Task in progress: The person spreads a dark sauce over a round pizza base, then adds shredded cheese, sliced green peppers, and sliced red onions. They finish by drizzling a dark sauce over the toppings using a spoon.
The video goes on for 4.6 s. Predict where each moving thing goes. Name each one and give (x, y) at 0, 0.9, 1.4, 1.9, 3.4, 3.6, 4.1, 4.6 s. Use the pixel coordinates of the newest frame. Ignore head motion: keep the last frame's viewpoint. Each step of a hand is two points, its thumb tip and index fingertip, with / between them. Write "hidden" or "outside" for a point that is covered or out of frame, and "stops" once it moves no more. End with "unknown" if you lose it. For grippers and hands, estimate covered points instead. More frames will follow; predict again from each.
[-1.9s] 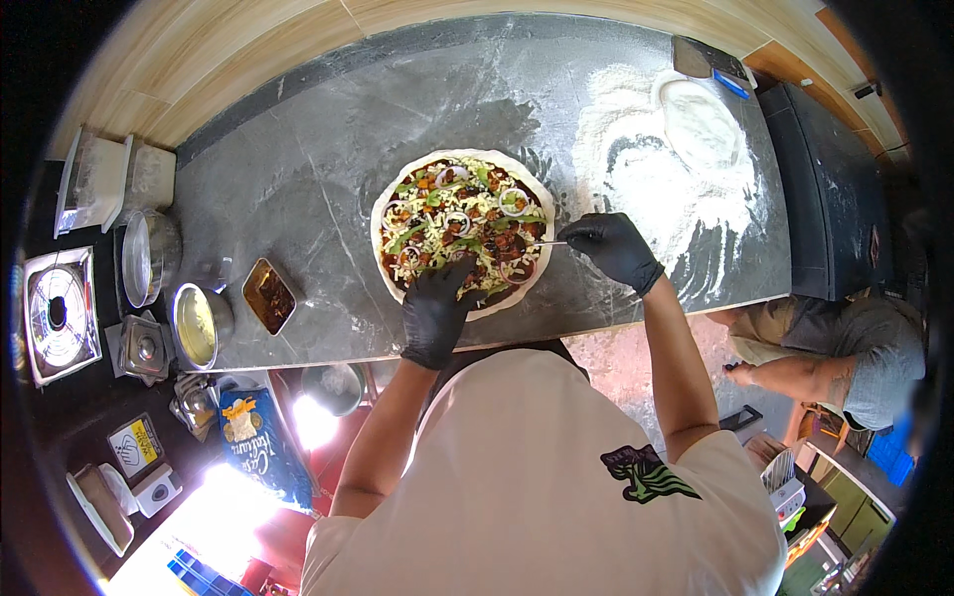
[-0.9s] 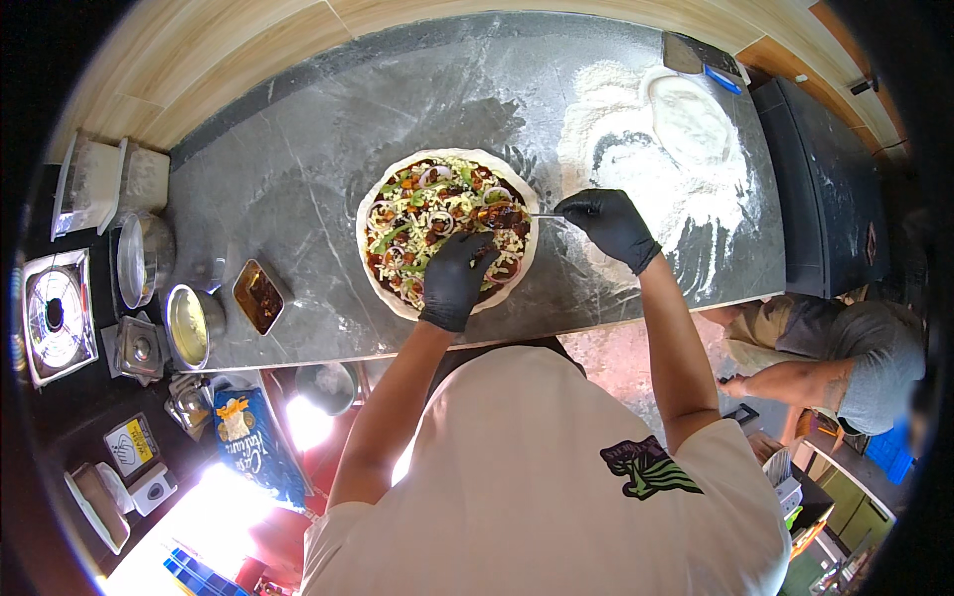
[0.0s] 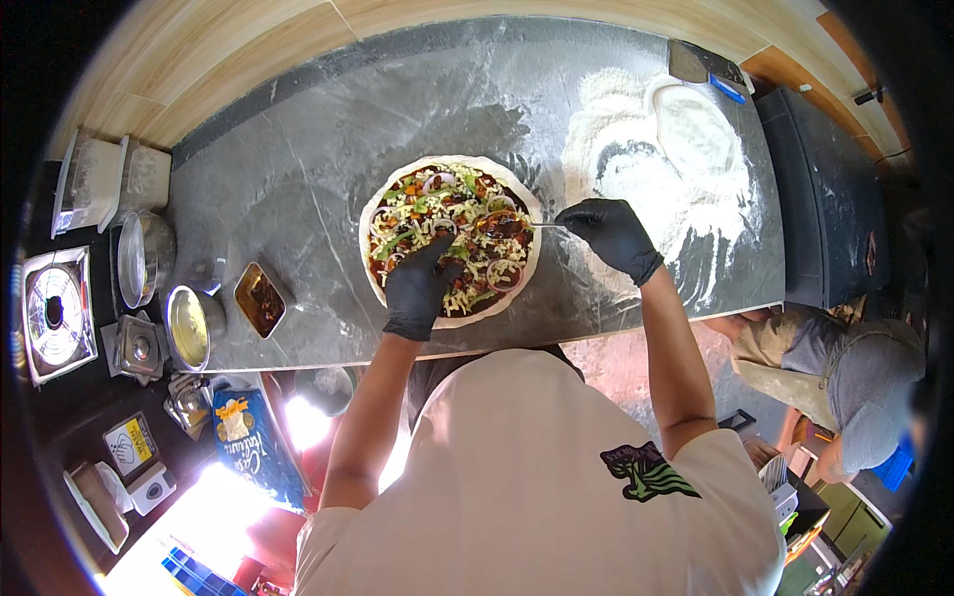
metal spoon: (529, 225) (540, 223) (532, 218) (411, 235) (282, 290) (285, 291) (291, 288) (292, 289)
left hand: (460, 266)/(450, 238) (492, 234)/(485, 213) (471, 238)/(469, 221) (360, 223)/(364, 195) (229, 260)/(252, 241) (228, 260)/(250, 240) (234, 258)/(255, 240) (236, 259)/(255, 239)
right hand: (568, 223)/(563, 219) (587, 224)/(581, 219) (581, 218)/(573, 213) (464, 221)/(445, 217) (300, 255)/(289, 272) (301, 256)/(291, 275) (297, 246)/(292, 263) (284, 258)/(286, 264)

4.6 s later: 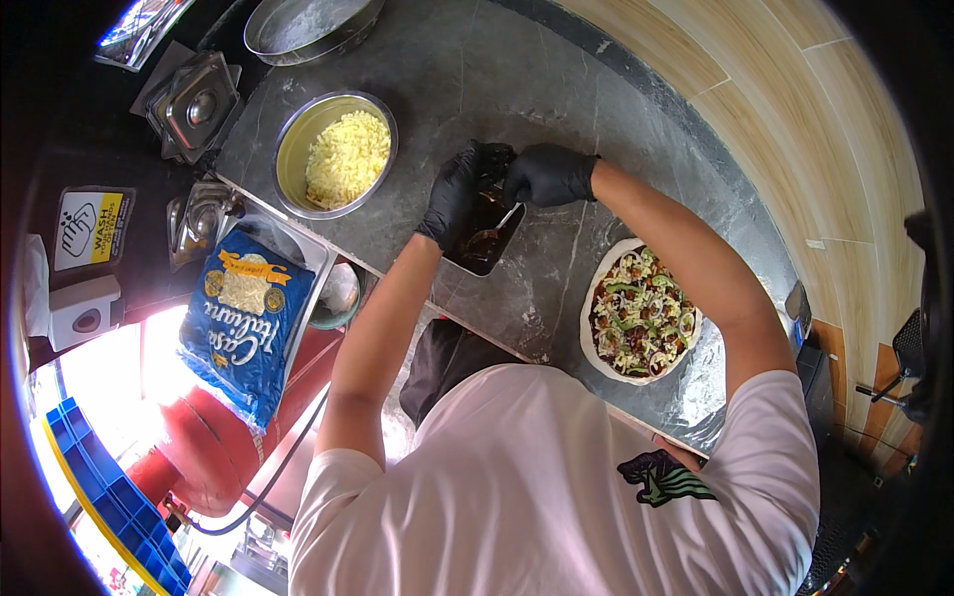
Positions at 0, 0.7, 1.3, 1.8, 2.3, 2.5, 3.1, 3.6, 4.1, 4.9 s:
metal spoon: (495, 229) (492, 223) (633, 284) (664, 356) (675, 340) (675, 341) (668, 351) (678, 345) (689, 333) (684, 336)
left hand: (474, 146)/(505, 149) (422, 174)/(449, 163) (598, 273)/(605, 249) (647, 351)/(654, 336) (651, 300)/(651, 287) (640, 281)/(640, 269) (638, 299)/(646, 287) (669, 344)/(677, 342) (665, 355)/(670, 344) (612, 359)/(624, 346)
right hand: (521, 198)/(509, 201) (533, 201)/(526, 195) (678, 286)/(674, 279) (690, 375)/(687, 369) (697, 365)/(695, 357) (697, 365)/(694, 359) (689, 376)/(686, 370) (700, 366)/(697, 360) (709, 355)/(707, 349) (705, 358)/(701, 352)

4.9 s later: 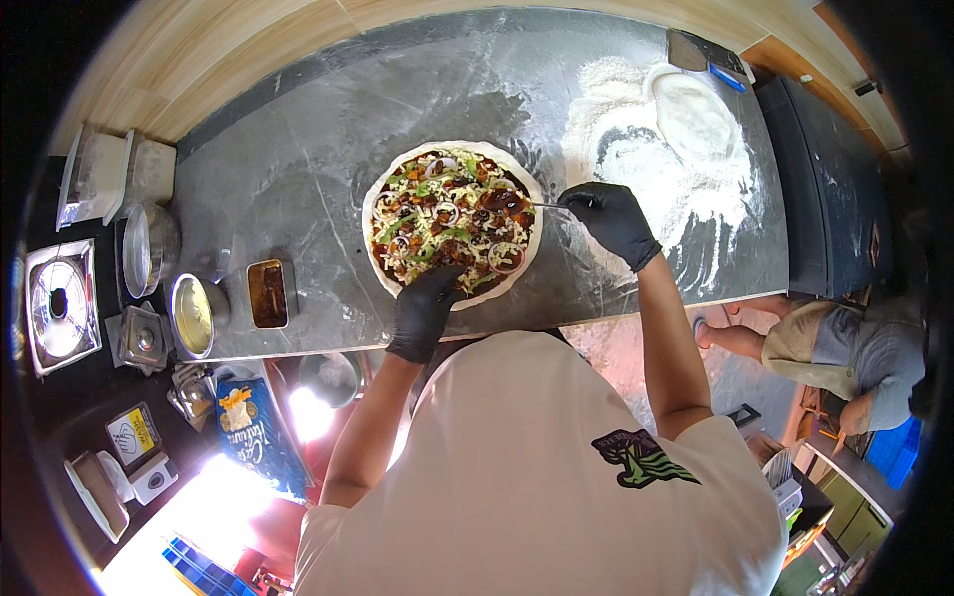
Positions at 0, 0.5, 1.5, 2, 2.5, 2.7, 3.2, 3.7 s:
metal spoon: (528, 204) (519, 246) (517, 233) (519, 232) (517, 237) (513, 239) (318, 292) (312, 310)
left hand: (458, 291)/(459, 270) (492, 215)/(500, 193) (482, 253)/(491, 234) (476, 209)/(474, 201) (463, 171)/(461, 161) (417, 190)/(434, 170) (278, 302)/(284, 279) (243, 359)/(243, 336)
right hand: (571, 204)/(565, 200) (557, 246)/(552, 241) (555, 232)/(548, 227) (559, 232)/(550, 227) (561, 240)/(553, 235) (560, 240)/(550, 231) (347, 278)/(344, 273) (309, 289)/(318, 281)

